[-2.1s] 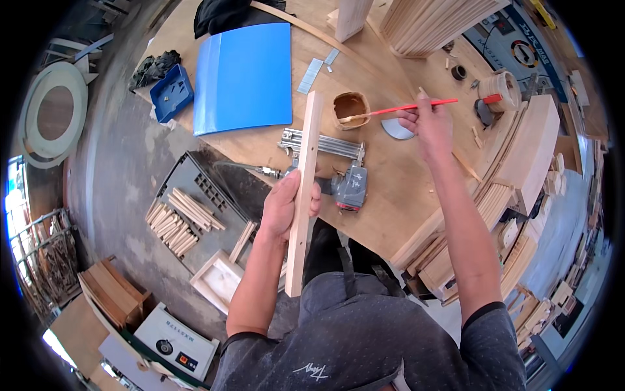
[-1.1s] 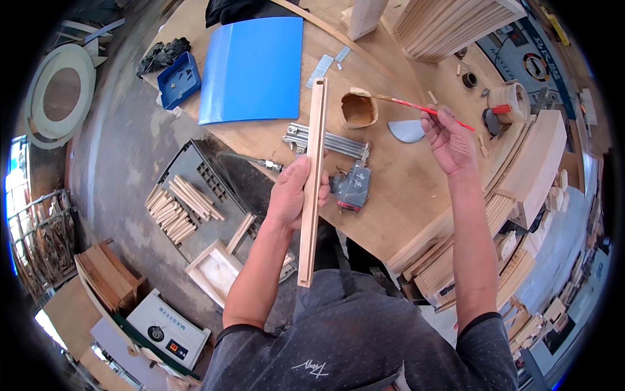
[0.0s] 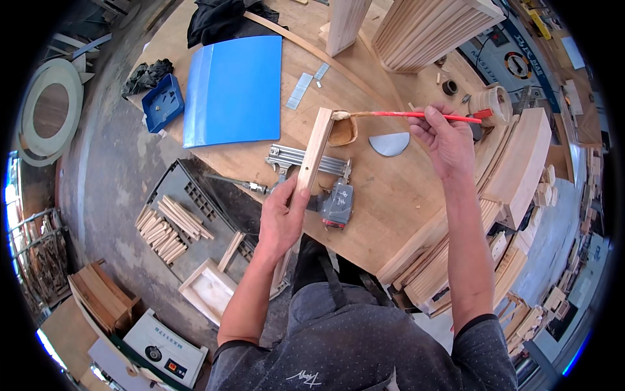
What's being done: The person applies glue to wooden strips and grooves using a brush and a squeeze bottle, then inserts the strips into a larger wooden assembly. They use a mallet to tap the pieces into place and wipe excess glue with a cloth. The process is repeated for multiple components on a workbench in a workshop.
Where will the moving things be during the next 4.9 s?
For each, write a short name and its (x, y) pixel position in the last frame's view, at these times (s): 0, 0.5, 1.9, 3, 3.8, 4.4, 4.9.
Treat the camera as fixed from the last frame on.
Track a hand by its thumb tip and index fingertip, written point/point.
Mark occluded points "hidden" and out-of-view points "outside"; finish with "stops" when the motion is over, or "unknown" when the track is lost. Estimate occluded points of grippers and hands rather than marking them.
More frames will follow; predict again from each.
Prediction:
grooved wooden strip: (303, 188) (296, 195) (223, 178) (294, 175) (308, 197) (303, 200) (289, 213)
red-handled glue brush: (406, 114) (413, 118) (402, 225) (541, 292) (541, 243) (545, 221) (549, 252)
left hand: (305, 191)/(302, 179) (296, 183)/(304, 181) (173, 159)/(198, 154) (249, 130)/(271, 136) (275, 157)/(291, 162) (271, 158)/(286, 166) (257, 175)/(272, 181)
right hand: (431, 107)/(427, 105) (446, 123)/(441, 120) (436, 206)/(439, 206) (536, 290)/(535, 285) (532, 227)/(530, 227) (541, 207)/(538, 205) (552, 236)/(550, 230)

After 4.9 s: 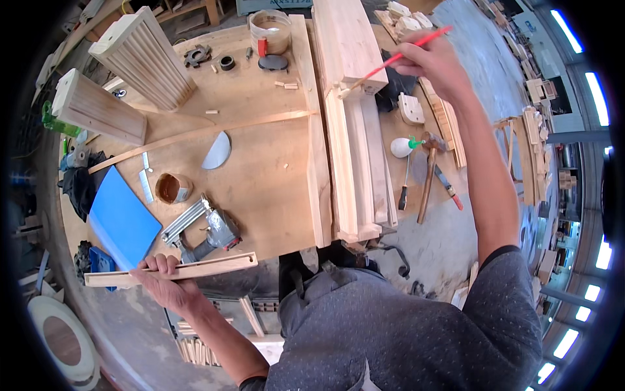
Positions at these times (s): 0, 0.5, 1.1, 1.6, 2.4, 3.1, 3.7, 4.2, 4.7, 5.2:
grooved wooden strip: (171, 273) (188, 259) (195, 284) (194, 297) (183, 302) (171, 295) (302, 261) (338, 213) (317, 176) (323, 166)
red-handled glue brush: (395, 59) (424, 257) (405, 271) (414, 252) (401, 188) (172, 187) stops
left hand: (131, 270)/(145, 265) (137, 250)/(155, 248) (143, 279)/(161, 273) (147, 295)/(163, 290) (142, 301)/(157, 298) (149, 299)/(166, 280) (322, 232)/(317, 213) (331, 161)/(322, 152) (324, 145)/(318, 142) (329, 134)/(324, 128)
right hand: (402, 43)/(399, 43) (430, 255)/(435, 253) (399, 268)/(408, 268) (410, 247)/(415, 245) (413, 164)/(412, 167) (173, 186)/(175, 177) (335, 201)/(332, 221) (357, 209)/(344, 215) (432, 184)/(432, 179) (420, 176)/(424, 174)

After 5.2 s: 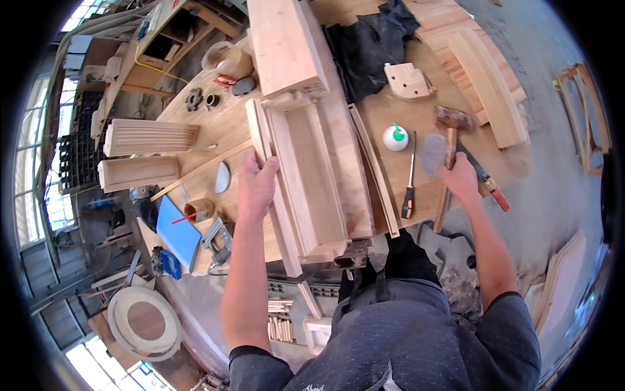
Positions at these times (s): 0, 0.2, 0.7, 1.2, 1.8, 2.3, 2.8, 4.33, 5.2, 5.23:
grooved wooden strip: (274, 191) (274, 191) (279, 188) (287, 183) (291, 183) (290, 183) (295, 181) stops
amber-headed mallet with wooden handle: (448, 161) (455, 160) (450, 135) (260, 97) (246, 102) (261, 99) (259, 101) (238, 95) (235, 105) (229, 103)
left hand: (274, 158)/(273, 152) (275, 158)/(274, 152) (279, 160)/(272, 162) (284, 158)/(278, 154) (286, 160)/(279, 148) (284, 158)/(280, 146) (285, 135)/(275, 130) (289, 135)/(281, 131) stops
right hand: (445, 166)/(454, 161) (450, 163)/(453, 162) (452, 156)/(452, 126) (292, 105)/(271, 74) (286, 103)/(265, 74) (296, 104)/(280, 78) (287, 104)/(273, 78) (277, 97)/(257, 71) (275, 98)/(257, 75) (271, 97)/(252, 73)

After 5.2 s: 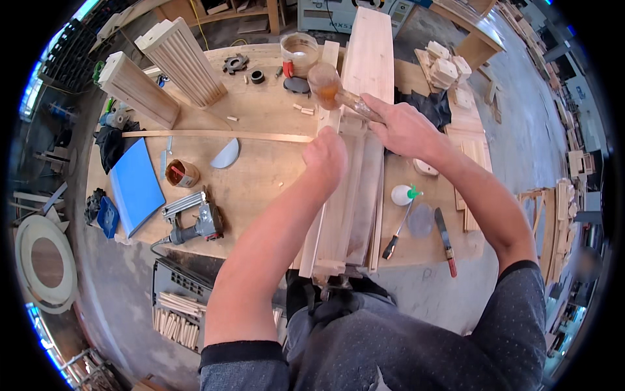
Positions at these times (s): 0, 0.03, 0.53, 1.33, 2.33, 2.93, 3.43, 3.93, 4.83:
grooved wooden strip: (320, 191) (319, 192) (316, 193) (320, 195) (320, 194) (319, 192) (319, 193) (315, 197) (299, 187)
amber-headed mallet with wooden handle: (359, 108) (357, 103) (361, 115) (358, 112) (369, 87) (367, 108) (361, 112) (366, 117) (343, 188)
left hand: (335, 153)/(326, 144) (334, 154)/(326, 144) (333, 166)/(315, 158) (328, 171)/(320, 164) (328, 168)/(319, 166) (331, 167)/(319, 163) (328, 165)/(319, 162) (326, 169)/(318, 165) (326, 140)/(322, 124)
right hand: (378, 124)/(368, 95) (377, 121)/(367, 91) (378, 135)/(369, 108) (376, 128)/(368, 100) (376, 114)/(371, 86) (383, 129)/(373, 100) (377, 131)/(367, 104) (386, 136)/(374, 106) (339, 194)/(337, 190)

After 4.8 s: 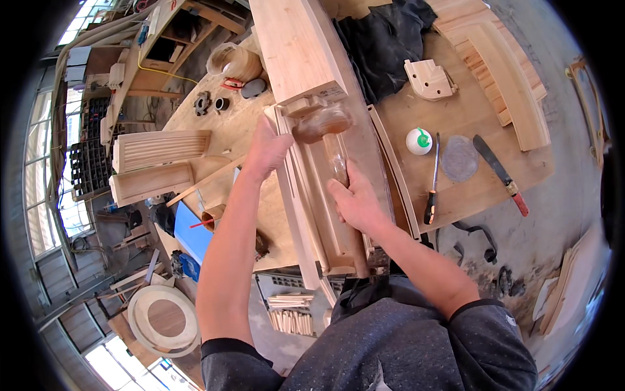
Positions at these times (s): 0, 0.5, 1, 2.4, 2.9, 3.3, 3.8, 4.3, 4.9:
grooved wooden strip: (289, 195) (290, 197) (291, 197) (317, 191) (320, 189) (311, 190) (317, 188) (315, 192) (312, 193)
amber-headed mallet with wooden handle: (338, 171) (338, 172) (365, 163) (282, 104) (284, 102) (291, 103) (283, 94) (257, 74) (282, 104)
left hand: (289, 136)/(281, 120) (286, 139)/(277, 129) (286, 141)/(275, 127) (312, 152)/(296, 140) (311, 149)/(298, 139) (316, 191)/(296, 155) (320, 191)/(300, 157) (319, 194)/(298, 159) (317, 193)/(295, 160)
right hand: (330, 184)/(338, 171) (336, 184)/(338, 170) (345, 187)/(348, 167) (302, 113)/(278, 82) (302, 111)/(277, 82) (307, 116)/(283, 82) (298, 104)/(272, 73) (276, 96)/(246, 63) (291, 104)/(264, 72)

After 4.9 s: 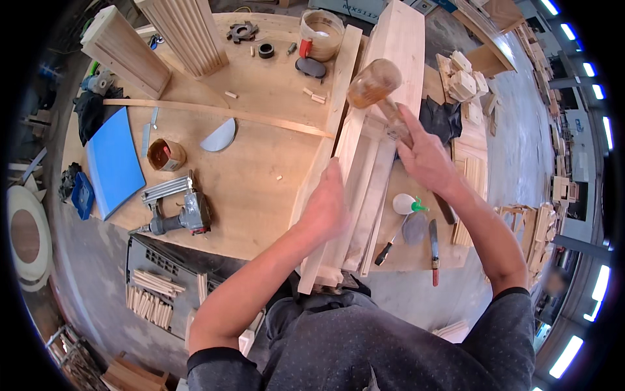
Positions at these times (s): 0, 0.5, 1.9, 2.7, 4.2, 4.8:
amber-headed mallet with wooden handle: (398, 125) (397, 127) (339, 300) (344, 308) (378, 284) (387, 272)
left hand: (339, 202)/(331, 160) (333, 195)/(332, 157) (326, 212)/(314, 201) (331, 209)/(316, 200) (356, 207)/(344, 185) (350, 207)/(326, 177)
right hand: (409, 134)/(410, 96) (410, 146)/(403, 105) (351, 311)/(336, 292) (358, 314)/(342, 298) (375, 293)/(375, 281) (380, 288)/(383, 265)

